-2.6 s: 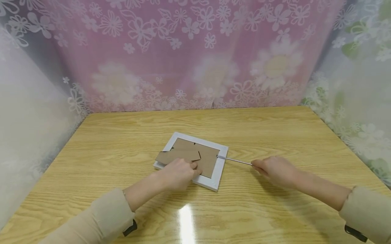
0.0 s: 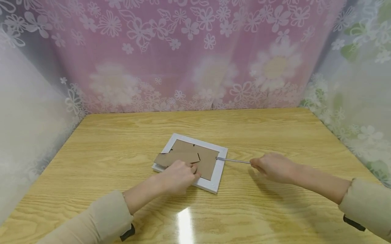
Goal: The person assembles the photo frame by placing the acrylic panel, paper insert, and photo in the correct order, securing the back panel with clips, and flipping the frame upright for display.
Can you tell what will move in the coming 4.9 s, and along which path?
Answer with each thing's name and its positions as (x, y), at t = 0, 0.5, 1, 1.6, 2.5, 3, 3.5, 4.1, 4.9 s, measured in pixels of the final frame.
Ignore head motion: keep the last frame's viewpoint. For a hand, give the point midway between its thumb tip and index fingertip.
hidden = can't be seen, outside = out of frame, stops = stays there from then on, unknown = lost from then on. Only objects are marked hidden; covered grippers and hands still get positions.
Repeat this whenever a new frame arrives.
white photo frame with brown backing: (191, 161) (191, 161) (191, 161) (191, 160) (191, 161) (191, 161) (191, 161) (188, 158) (188, 152)
screwdriver with black and yellow handle: (262, 164) (262, 159) (263, 155) (261, 151) (274, 150) (278, 160) (275, 161) stops
left hand: (197, 177) (198, 176) (198, 177) (198, 177) (198, 176) (201, 176) (201, 176) (197, 173) (188, 165)
right hand: (259, 168) (260, 166) (259, 163) (258, 159) (270, 156) (278, 158) (271, 159) (223, 151) (220, 148)

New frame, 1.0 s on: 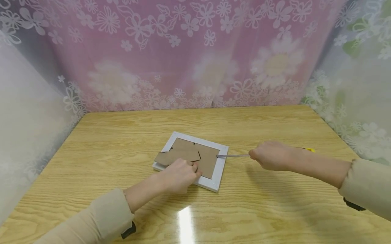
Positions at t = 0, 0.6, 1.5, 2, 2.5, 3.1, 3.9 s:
white photo frame with brown backing: (191, 159) (191, 159) (191, 160) (192, 160) (192, 159) (189, 157) (188, 151)
screwdriver with black and yellow handle: (265, 154) (263, 149) (275, 149) (280, 159) (277, 159) stops
left hand: (199, 175) (199, 175) (199, 175) (202, 174) (202, 175) (198, 172) (188, 164)
right hand: (260, 161) (259, 158) (272, 154) (279, 156) (273, 157) (224, 150) (221, 147)

